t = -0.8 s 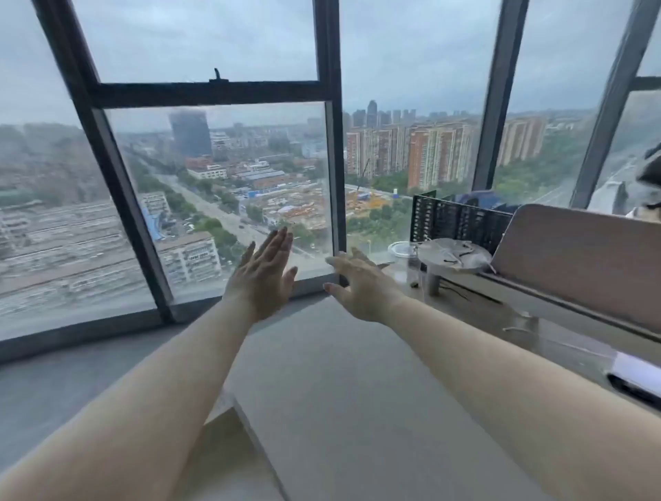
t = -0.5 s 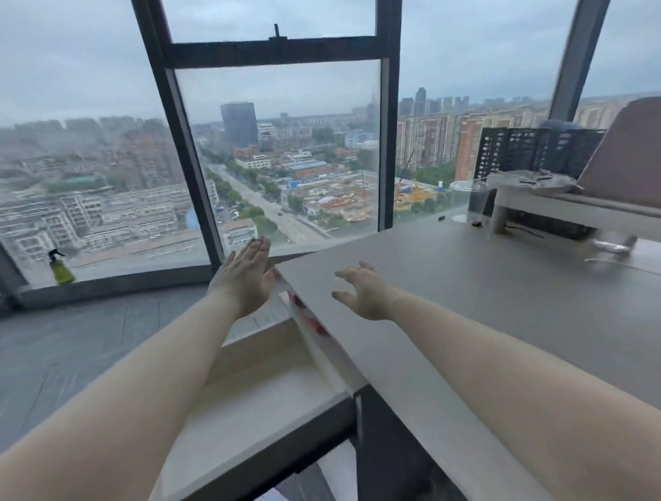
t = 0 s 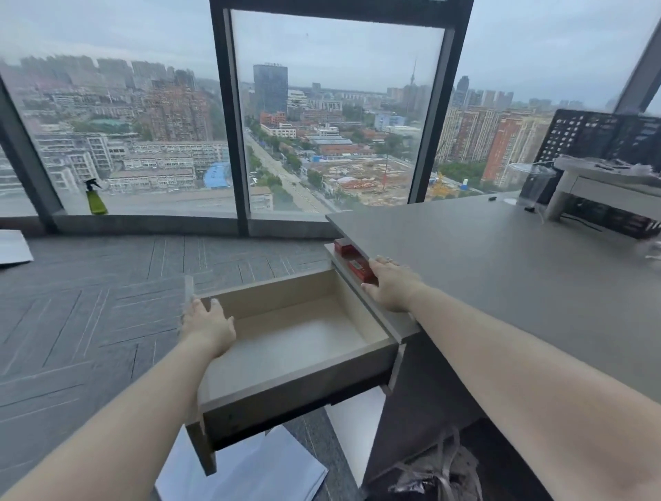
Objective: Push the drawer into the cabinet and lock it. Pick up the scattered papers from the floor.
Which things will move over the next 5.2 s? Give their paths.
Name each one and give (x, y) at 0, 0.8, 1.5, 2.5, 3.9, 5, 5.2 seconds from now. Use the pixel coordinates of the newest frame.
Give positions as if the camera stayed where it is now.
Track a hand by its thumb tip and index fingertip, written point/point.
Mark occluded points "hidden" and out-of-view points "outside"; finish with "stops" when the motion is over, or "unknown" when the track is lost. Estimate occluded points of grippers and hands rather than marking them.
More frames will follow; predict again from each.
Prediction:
grey cabinet drawer: (289, 346) (322, 337) (351, 329) (355, 318) stops
small metal lock knob: hidden (276, 313) (345, 295) stops
left hand: (228, 317)/(209, 298) (269, 305)/(283, 299) (333, 304)/(346, 284) (342, 294)/(340, 304) (228, 375)/(216, 369) (214, 480)/outside (239, 483)/(224, 483)
right hand: (361, 283)/(371, 257) (356, 249)/(358, 239) (357, 243)/(356, 237) (354, 244)/(354, 238) (261, 348)/(263, 343) (284, 465)/(307, 453) (277, 467)/(297, 454)

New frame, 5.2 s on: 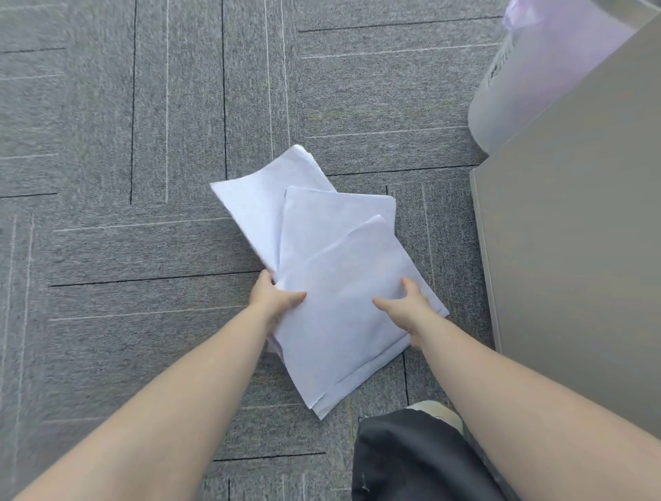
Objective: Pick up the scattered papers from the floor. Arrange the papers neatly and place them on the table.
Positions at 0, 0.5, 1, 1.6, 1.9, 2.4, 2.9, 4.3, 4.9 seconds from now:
stack of white papers: (328, 279) (318, 202) outside hidden hidden hidden hidden hidden hidden
left hand: (305, 291)/(284, 279) (293, 247)/(294, 239) (216, 77)/(224, 56) unknown
right hand: (372, 294)/(405, 275) (392, 254)/(420, 247) (429, 66)/(426, 56) unknown

